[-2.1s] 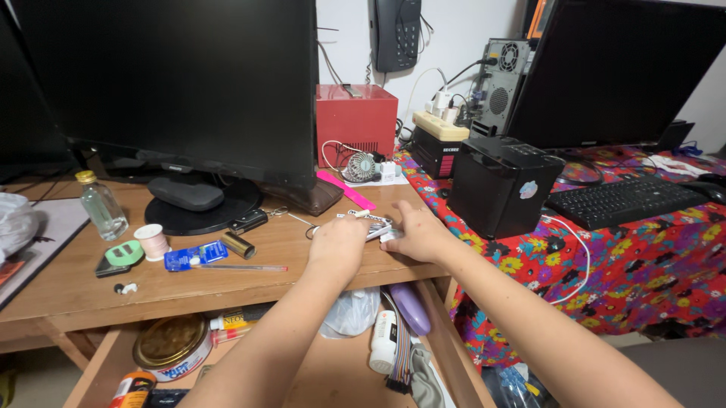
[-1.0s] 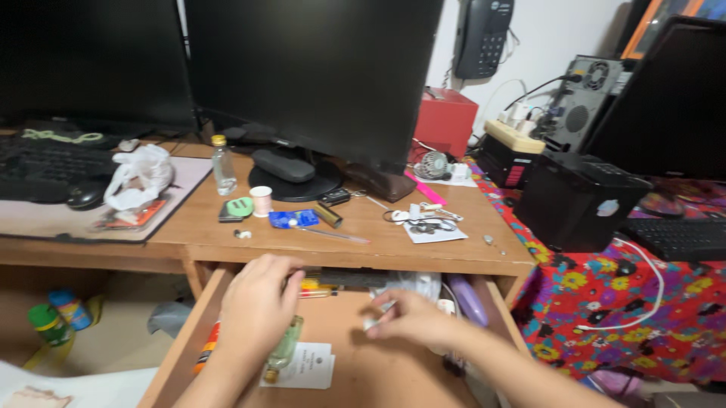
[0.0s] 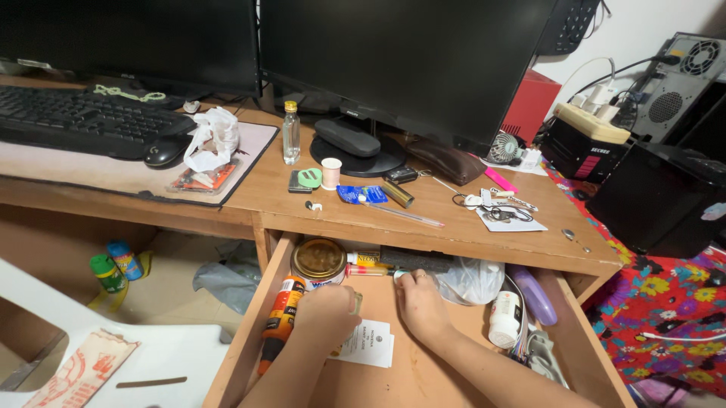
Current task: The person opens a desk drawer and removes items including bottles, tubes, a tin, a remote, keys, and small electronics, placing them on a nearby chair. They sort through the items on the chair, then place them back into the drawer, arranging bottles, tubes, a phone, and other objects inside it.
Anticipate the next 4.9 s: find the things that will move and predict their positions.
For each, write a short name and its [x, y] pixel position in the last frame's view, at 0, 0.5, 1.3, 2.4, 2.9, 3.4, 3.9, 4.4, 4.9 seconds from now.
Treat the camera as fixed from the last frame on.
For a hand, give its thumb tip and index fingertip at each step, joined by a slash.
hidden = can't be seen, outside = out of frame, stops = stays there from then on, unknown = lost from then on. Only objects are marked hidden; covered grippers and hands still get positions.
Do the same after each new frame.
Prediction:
left hand: [359, 320]/[347, 309] [364, 305]/[351, 296] [360, 306]/[349, 300] [367, 263]/[353, 259] outside outside outside outside outside
right hand: [402, 290]/[402, 283] [393, 283]/[407, 274] [397, 277]/[414, 273] [398, 312]/[400, 291] outside outside outside outside outside

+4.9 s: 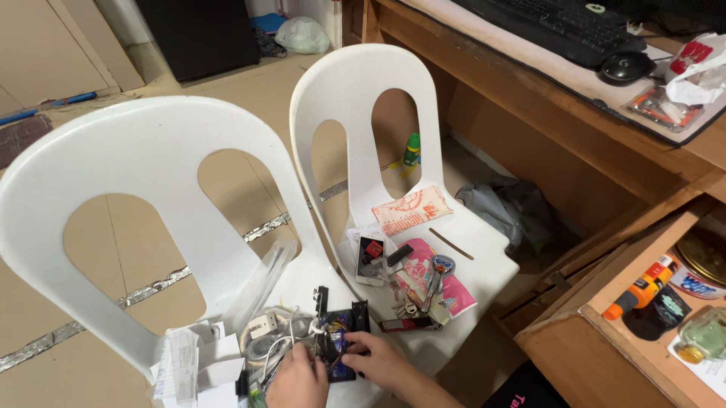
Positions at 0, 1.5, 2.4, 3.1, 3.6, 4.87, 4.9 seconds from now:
green RAM stick: [323, 338] [326, 313] [327, 290] outside outside outside outside
left hand: [319, 360]/[307, 360] [316, 343]/[309, 331] [309, 321]/[302, 305] outside outside/[724, 339] [687, 326]/[671, 324] [690, 325]/[673, 323]
right hand: [346, 360]/[346, 339] [340, 329]/[344, 327] [381, 324]/[373, 316] outside outside outside outside

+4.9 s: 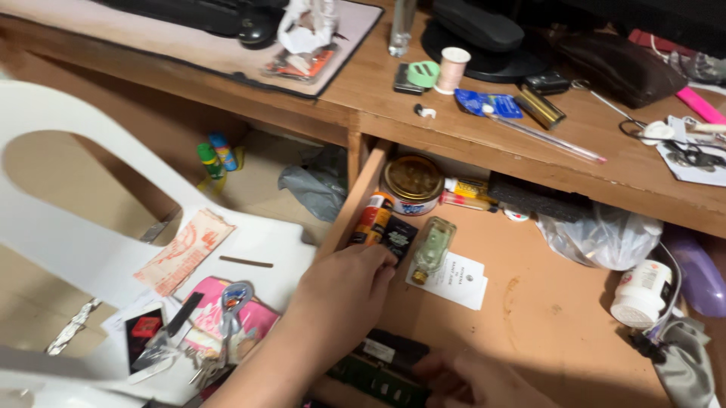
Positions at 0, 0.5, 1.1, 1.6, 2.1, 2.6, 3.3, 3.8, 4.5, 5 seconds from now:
black and red key strap: hidden hidden [212, 391] [248, 367] [171, 402] [277, 392] [468, 369] [472, 372] [474, 387] [473, 387]
left hand: [388, 267]/[384, 267] [186, 310]/[197, 283] outside [224, 400]/[224, 381] outside outside [443, 360]/[441, 350] [441, 359]/[441, 349] [446, 375]/[455, 363] [447, 377]/[451, 367]
right hand: [438, 399]/[424, 372] [347, 366]/[334, 330] [224, 383]/[226, 368] [264, 386]/[260, 364] [234, 404]/[230, 362] outside/[341, 383] [519, 380]/[505, 373] [519, 379]/[507, 373] [533, 387]/[517, 381] [532, 392]/[517, 376]

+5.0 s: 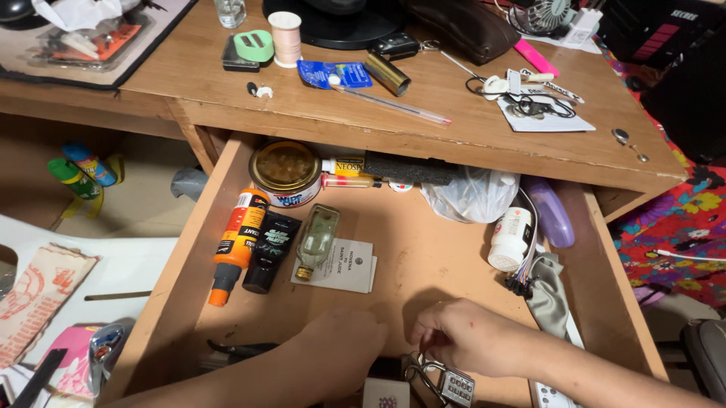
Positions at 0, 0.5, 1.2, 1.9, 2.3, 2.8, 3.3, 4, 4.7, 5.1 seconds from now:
black and red key strap: [383, 367] [354, 349] stops
silver keys on a ring: hidden hidden outside outside outside outside [436, 329] [416, 352] stops
left hand: [357, 364]/[361, 352] [323, 298]/[313, 284] outside outside outside outside [430, 331]/[418, 324] [412, 347]/[403, 344] [299, 287]/[304, 276] outside
right hand: [434, 356]/[420, 344] [382, 335]/[367, 310] outside outside outside outside/[120, 373] [464, 338]/[442, 321] [433, 354]/[427, 345] [337, 322]/[334, 298] outside

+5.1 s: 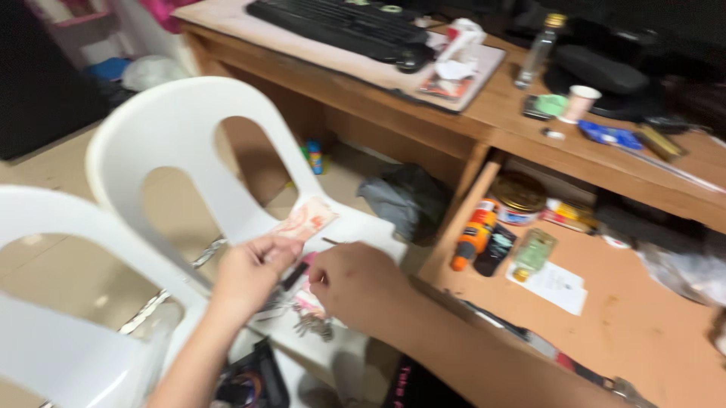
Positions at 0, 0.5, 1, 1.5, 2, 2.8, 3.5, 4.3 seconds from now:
single silver key: [306, 325] [312, 318] [321, 318] [308, 307] [300, 246] [675, 342] [650, 378] [625, 392]
left hand: [295, 250]/[301, 248] [311, 318]/[309, 314] [316, 317]/[311, 318] [301, 308]/[298, 305] [294, 236]/[287, 232] [666, 321]/[652, 315] [637, 387]/[624, 376] [597, 394]/[583, 379]
right hand: [317, 286]/[321, 285] [322, 321]/[320, 316] [328, 325]/[327, 317] [311, 314]/[316, 306] [304, 238]/[310, 232] [677, 331]/[675, 327] [656, 385]/[655, 379] [639, 401]/[615, 382]

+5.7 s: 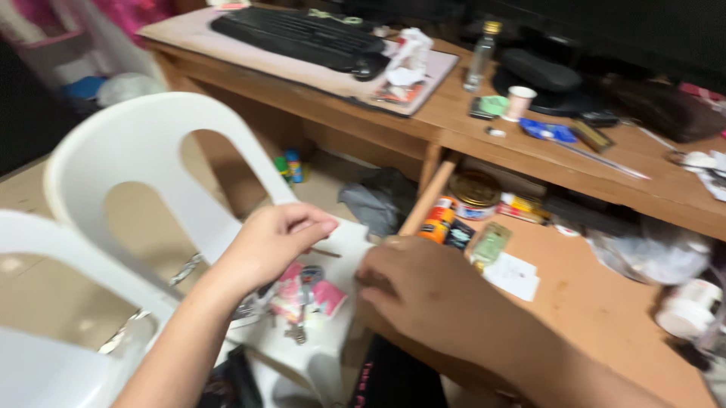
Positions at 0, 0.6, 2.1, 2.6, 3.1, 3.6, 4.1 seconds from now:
bunch of silver keys: [296, 333] [303, 336] [297, 260] [545, 298] [614, 373] [589, 380] [575, 383]
left hand: [329, 229]/[331, 234] [300, 342]/[294, 342] [264, 246]/[272, 253] [538, 280]/[528, 283] [602, 350]/[587, 347] [570, 371]/[554, 368] [562, 371]/[557, 356]
right hand: [368, 298]/[370, 281] [314, 345]/[316, 340] [314, 262]/[306, 267] [572, 290]/[548, 288] [626, 387]/[584, 350] [608, 391]/[587, 380] [596, 401]/[581, 388]

